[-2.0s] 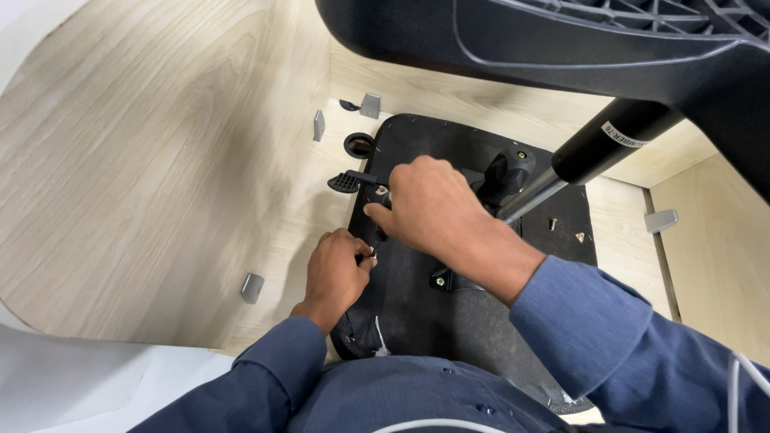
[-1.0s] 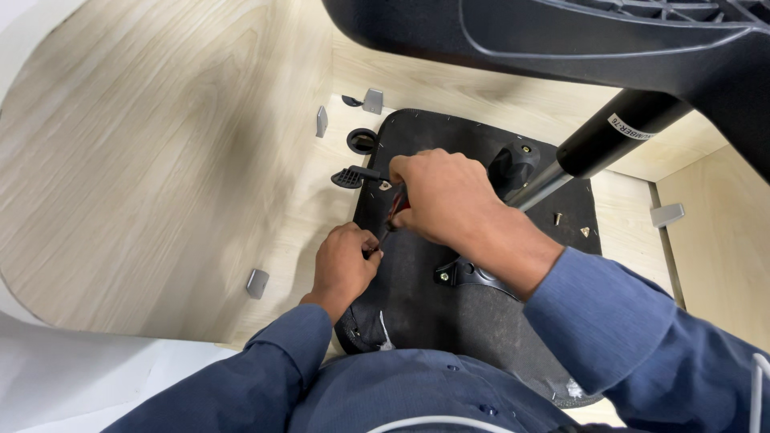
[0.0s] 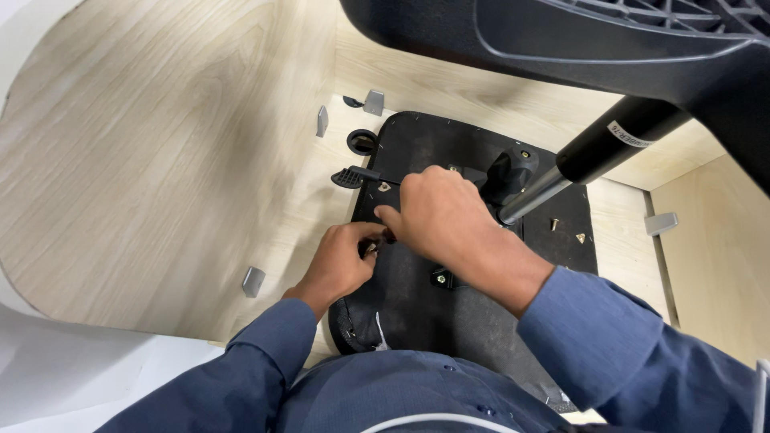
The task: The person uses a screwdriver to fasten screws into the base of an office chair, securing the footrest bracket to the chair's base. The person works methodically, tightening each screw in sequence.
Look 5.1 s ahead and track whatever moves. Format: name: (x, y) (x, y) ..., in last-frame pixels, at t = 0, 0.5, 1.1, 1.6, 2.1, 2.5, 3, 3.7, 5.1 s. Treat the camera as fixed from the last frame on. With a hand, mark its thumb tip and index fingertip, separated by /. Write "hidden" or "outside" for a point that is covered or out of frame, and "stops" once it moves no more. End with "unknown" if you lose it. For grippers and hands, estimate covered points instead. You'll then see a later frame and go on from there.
red and black screwdriver: (387, 235) (418, 216) (409, 224) (412, 223) (404, 221) (395, 221) (394, 222) (383, 226) (393, 217)
left hand: (376, 254)/(384, 234) (373, 251)/(370, 251) (375, 263)/(366, 249) (372, 260)/(365, 248) (372, 260)/(367, 251) (369, 259)/(366, 250) (368, 257)/(369, 250) (387, 250)/(374, 240) (385, 238)/(384, 234)
right hand: (380, 216)/(422, 215) (418, 193)/(454, 201) (408, 207)/(442, 207) (411, 206)/(444, 209) (400, 213)/(427, 201) (399, 226)/(410, 203) (401, 228)/(402, 208) (372, 210)/(422, 212) (384, 199)/(408, 177)

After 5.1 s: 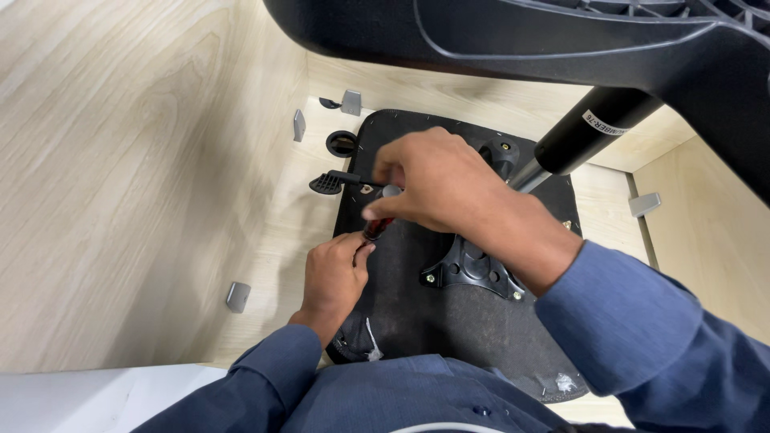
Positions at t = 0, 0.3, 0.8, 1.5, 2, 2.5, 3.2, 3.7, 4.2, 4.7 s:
red and black screwdriver: (375, 225) (372, 219) (375, 219) (388, 211) (378, 216) (375, 227) stops
right hand: (364, 208)/(388, 184) (365, 198)/(413, 200) (381, 210)/(395, 189) (386, 188)/(421, 194) (381, 199)/(400, 188) (368, 219)/(378, 199) (368, 217)/(399, 204) (375, 227)/(391, 212) (368, 221)/(411, 218) (392, 228)/(389, 219)

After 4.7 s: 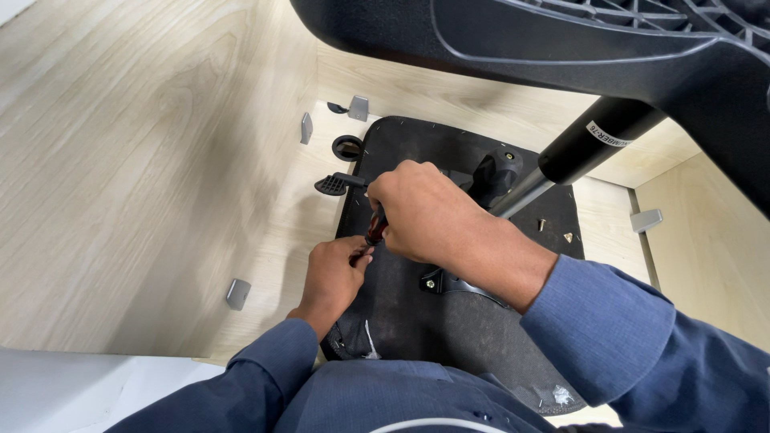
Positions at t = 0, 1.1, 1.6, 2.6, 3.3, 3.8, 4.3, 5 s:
red and black screwdriver: (375, 229) (371, 228) (370, 219) (361, 224) (367, 216) (361, 223) hidden hidden
left hand: (369, 256)/(372, 247) (370, 255)/(371, 247) (369, 256)/(369, 251) (367, 255)/(363, 254) (366, 255)/(364, 255) (366, 256)/(364, 258) (401, 234)/(389, 231) (404, 244)/(396, 249)
right hand: (396, 228)/(393, 219) (392, 229)/(379, 208) (376, 230)/(403, 225) (371, 235)/(383, 221) (367, 236)/(397, 225) (370, 224)/(364, 205) (375, 233)/(382, 225) (369, 231)/(389, 220)

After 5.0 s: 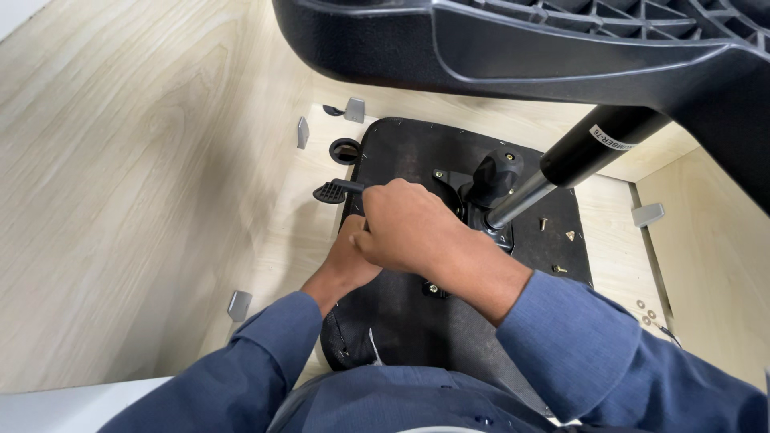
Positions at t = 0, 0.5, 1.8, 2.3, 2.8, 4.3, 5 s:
red and black screwdriver: hidden (376, 225) (367, 219) (359, 225) (362, 217) (374, 225) (367, 224)
left hand: (400, 247)/(392, 252) (408, 232)/(395, 225) (364, 265)/(361, 266) (361, 265)/(353, 265) (388, 244)/(376, 236) (394, 243)/(394, 236) (396, 235)/(382, 253)
right hand: (363, 238)/(383, 226) (397, 227)/(389, 211) (370, 235)/(383, 206) (368, 237)/(384, 222) (375, 232)/(392, 226) (385, 235)/(383, 216) (381, 228)/(388, 220)

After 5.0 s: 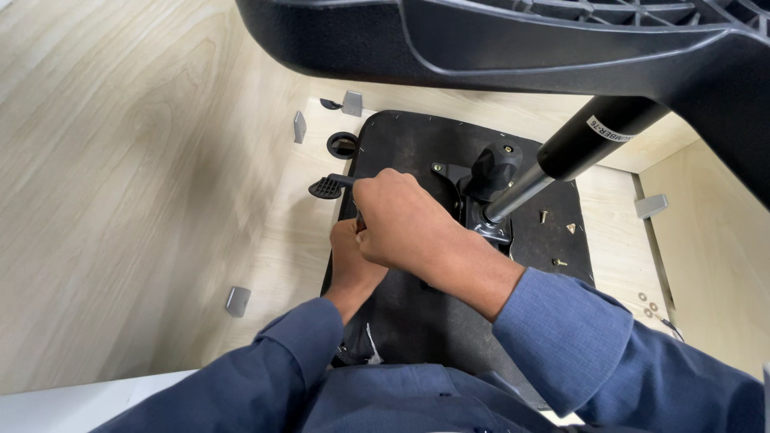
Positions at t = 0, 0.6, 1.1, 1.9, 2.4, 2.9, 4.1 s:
red and black screwdriver: (361, 224) (365, 220) (464, 276) (535, 205) (551, 236) (483, 274) (402, 165)
brass screw: (544, 216) (544, 216) (544, 216) hidden hidden hidden (377, 186)
left hand: (392, 233)/(377, 252) (394, 247)/(387, 251) (409, 256)/(397, 257) (396, 259)/(361, 201) (399, 228)/(364, 197) (338, 183)/(341, 184) (366, 191)/(368, 183)
right hand: (375, 227)/(381, 219) (370, 238)/(376, 215) (486, 302)/(486, 286) (522, 216)/(532, 195) (543, 238)/(549, 241) (476, 273)/(481, 263) (385, 188)/(388, 181)

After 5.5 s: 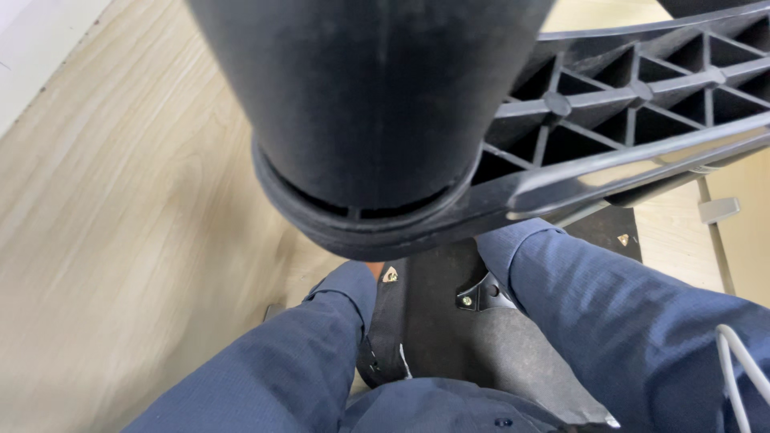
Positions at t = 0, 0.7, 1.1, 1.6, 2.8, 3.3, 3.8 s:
red and black screwdriver: hidden hidden (437, 176) (432, 187) (422, 181) (408, 183) (404, 188)
left hand: (400, 209)/(383, 198) (393, 211)/(378, 230) (395, 210)/(378, 228) (397, 214)/(386, 221) stops
right hand: (410, 198)/(422, 206) (418, 194)/(428, 196) (432, 189)/(439, 191) (437, 206)/(436, 180) (427, 178)/(435, 168) (421, 178)/(439, 133) (407, 171)/(417, 144)

